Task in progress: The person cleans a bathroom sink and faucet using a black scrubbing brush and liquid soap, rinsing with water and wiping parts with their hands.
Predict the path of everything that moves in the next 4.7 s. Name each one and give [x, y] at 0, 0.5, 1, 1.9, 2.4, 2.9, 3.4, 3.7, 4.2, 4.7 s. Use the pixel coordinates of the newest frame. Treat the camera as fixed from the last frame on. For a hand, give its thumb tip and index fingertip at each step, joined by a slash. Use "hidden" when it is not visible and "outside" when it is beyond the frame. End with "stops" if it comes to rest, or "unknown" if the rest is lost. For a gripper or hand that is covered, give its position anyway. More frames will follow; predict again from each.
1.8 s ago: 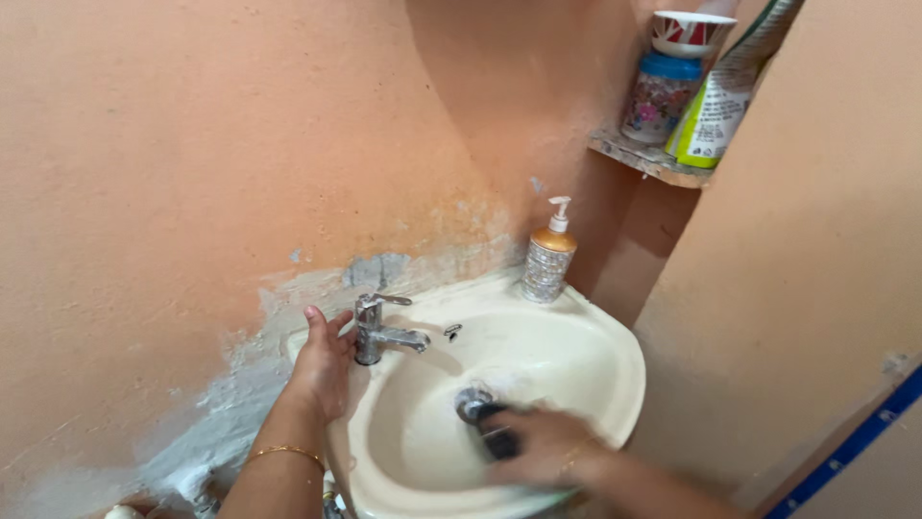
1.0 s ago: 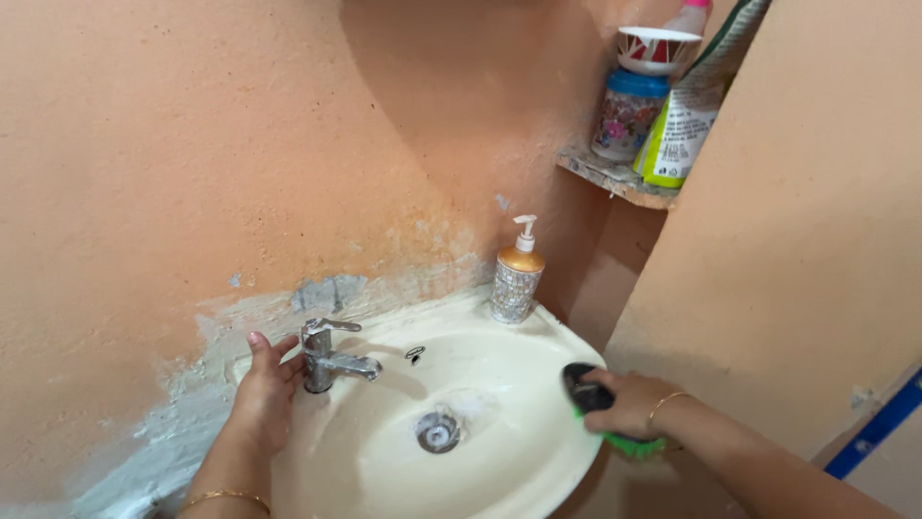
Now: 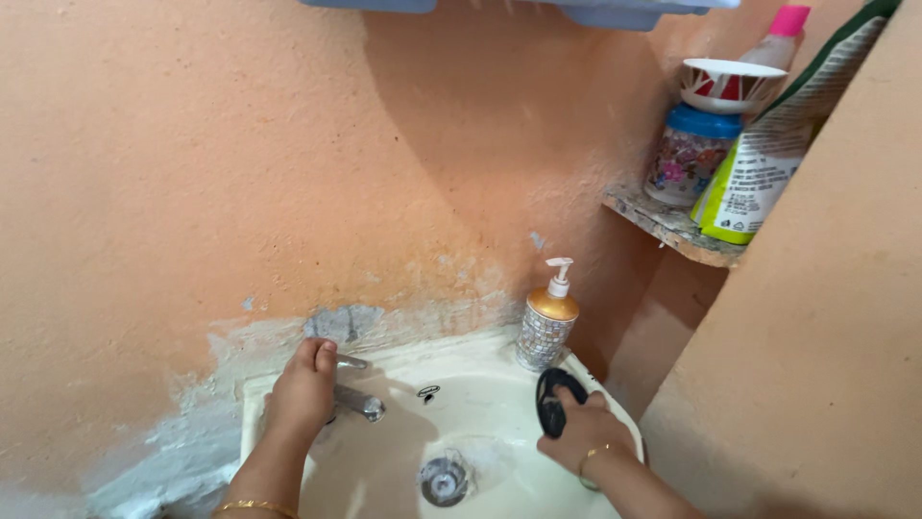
black scrub brush with green bristles: [563, 409] [545, 451] outside [417, 508] [461, 489] [396, 510] [403, 493] [408, 487] [475, 499] [517, 465]
chrome faucet lever: [341, 360] [341, 360] [341, 360] [341, 360] [341, 360] [332, 356] [333, 345] [329, 343] [326, 361] [326, 361]
left hand: [329, 345]/[328, 348] [330, 352]/[325, 342] [331, 368]/[341, 342] [322, 366]/[332, 346] [326, 371]/[336, 350] [321, 365]/[329, 344] [332, 349]/[329, 346] [333, 354]/[338, 343] stops
right hand: [553, 440]/[571, 384] [547, 480]/[535, 417] outside/[396, 483] outside/[411, 467] outside/[432, 470] outside/[390, 479] outside/[385, 466] [367, 487]/[377, 447] outside/[461, 473] [484, 496]/[492, 444]

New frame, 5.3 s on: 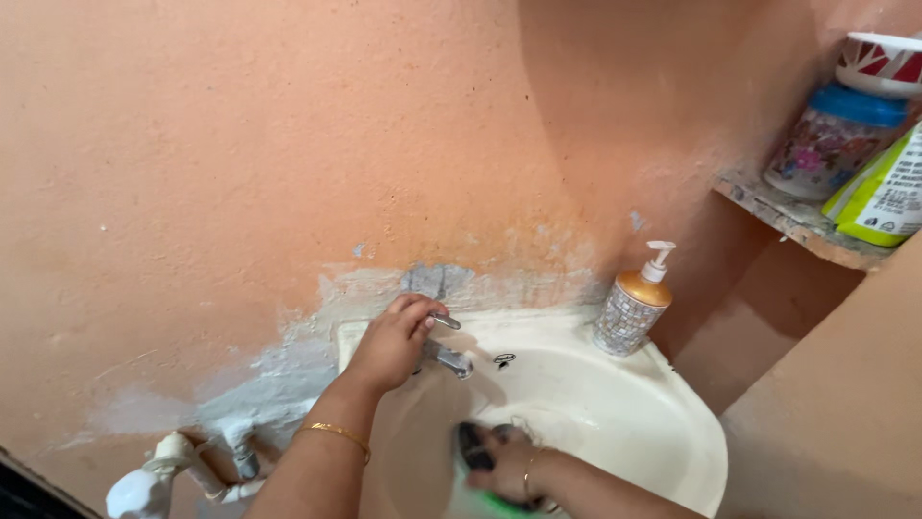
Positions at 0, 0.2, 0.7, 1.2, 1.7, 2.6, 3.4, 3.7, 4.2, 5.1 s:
black scrub brush with green bristles: [493, 464] [565, 484] [596, 456] [594, 455] [616, 474] [663, 463] [695, 443] [666, 430] [620, 494] [383, 372]
left hand: [430, 320]/[442, 314] [423, 323]/[435, 318] [428, 319]/[440, 314] [423, 321]/[434, 313] [426, 326]/[436, 318] [557, 478]/[533, 464] outside outside/[572, 509] [494, 517]/[477, 505] [365, 366]/[348, 345]
right hand: [477, 488]/[487, 432] [542, 499]/[532, 458] [562, 474]/[568, 437] [569, 478]/[571, 428] [596, 503]/[599, 448] [637, 496]/[641, 422] [675, 467]/[680, 406] [657, 462]/[658, 402] outside/[603, 470] [363, 414]/[385, 343]

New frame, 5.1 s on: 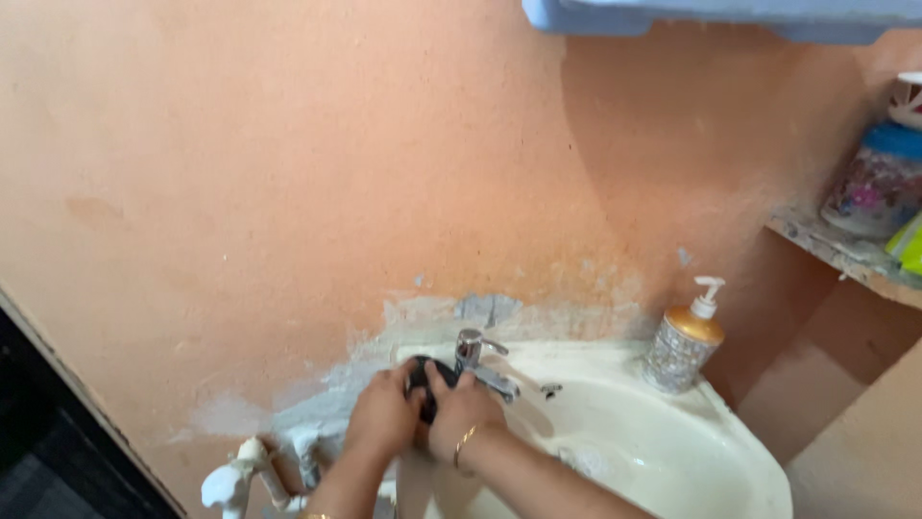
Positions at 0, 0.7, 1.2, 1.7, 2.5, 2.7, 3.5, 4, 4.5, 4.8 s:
black scrub brush with green bristles: [429, 389] [428, 374] [432, 391] [435, 399] [434, 384] [443, 431] [436, 397] [516, 380] [513, 386] [525, 388]
left hand: [414, 383]/[401, 364] [425, 387]/[423, 368] [424, 394]/[423, 398] [427, 396]/[424, 399] [430, 405]/[423, 401] [438, 414]/[431, 416] [413, 364]/[412, 356] [455, 389]/[450, 356] [446, 393]/[449, 353] [443, 398]/[451, 356]
right hand: [410, 424]/[432, 364] [448, 431]/[433, 407] [449, 459]/[432, 425] [448, 454]/[429, 426] [435, 429]/[426, 417] [452, 473]/[429, 433] [436, 446]/[446, 424] [509, 402]/[509, 363] [509, 395]/[501, 377] [520, 410]/[503, 375]

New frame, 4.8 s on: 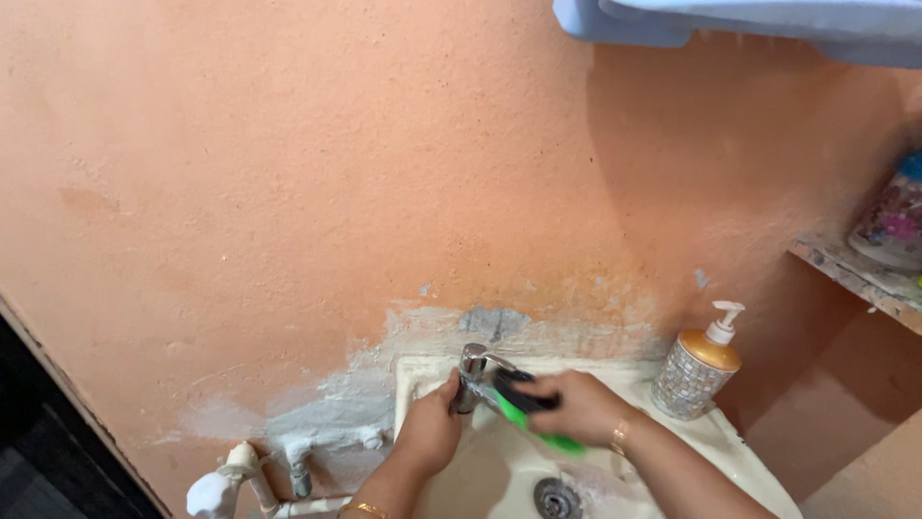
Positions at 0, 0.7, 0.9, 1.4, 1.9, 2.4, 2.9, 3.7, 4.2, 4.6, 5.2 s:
black scrub brush with green bristles: [533, 407] [548, 423] [565, 455] [533, 447] [505, 476] [431, 446] [436, 402] [433, 419] [432, 435] [440, 420] [537, 459]
left hand: [447, 411]/[456, 367] [441, 410]/[449, 367] [444, 411]/[451, 365] [446, 392]/[449, 367] [451, 373]/[463, 391] [366, 369]/[381, 360] [422, 399]/[426, 382] [434, 398]/[426, 395] [439, 394]/[431, 398] [442, 384]/[432, 392] [477, 383]/[455, 352]
right hand: [528, 430]/[511, 391] [548, 440]/[520, 405] [578, 477]/[559, 442] [556, 430]/[516, 420] [515, 500]/[511, 459] [418, 499]/[416, 438] [422, 463]/[429, 398] [416, 467]/[425, 431] [413, 477]/[421, 425] [429, 468]/[429, 417] [544, 499]/[545, 441]

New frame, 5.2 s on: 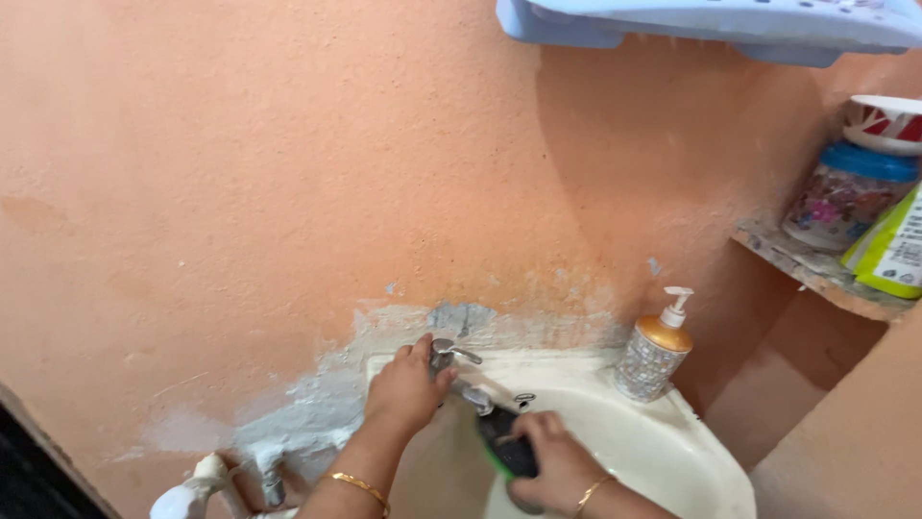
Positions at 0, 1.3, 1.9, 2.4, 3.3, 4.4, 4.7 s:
black scrub brush with green bristles: [510, 450] [496, 391] [520, 358] [523, 354] [523, 379] [533, 376] [563, 388]
left hand: [449, 378]/[427, 349] [448, 367]/[453, 347] [449, 364]/[458, 348] [452, 364]/[459, 352] stops
right hand: [517, 488]/[517, 433] [502, 436]/[485, 375] [535, 388]/[501, 356] [545, 376]/[509, 360] [555, 375]/[527, 348] [511, 404]/[553, 365] [544, 435]/[564, 368]

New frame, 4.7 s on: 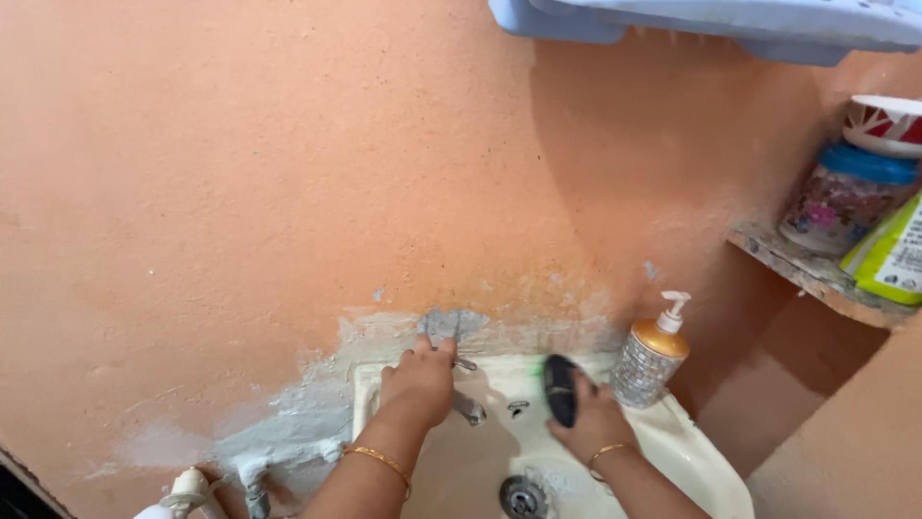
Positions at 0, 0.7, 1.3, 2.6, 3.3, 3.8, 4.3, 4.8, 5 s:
black scrub brush with green bristles: [559, 391] [518, 427] [522, 448] outside [605, 496] [601, 489] [567, 502] outside [559, 509]
right hand: [540, 440]/[560, 370] [541, 466]/[518, 429] [549, 467]/[523, 451] outside/[472, 492] outside/[580, 483] [563, 512]/[580, 460] outside/[548, 473] outside/[534, 502] outside/[516, 496]

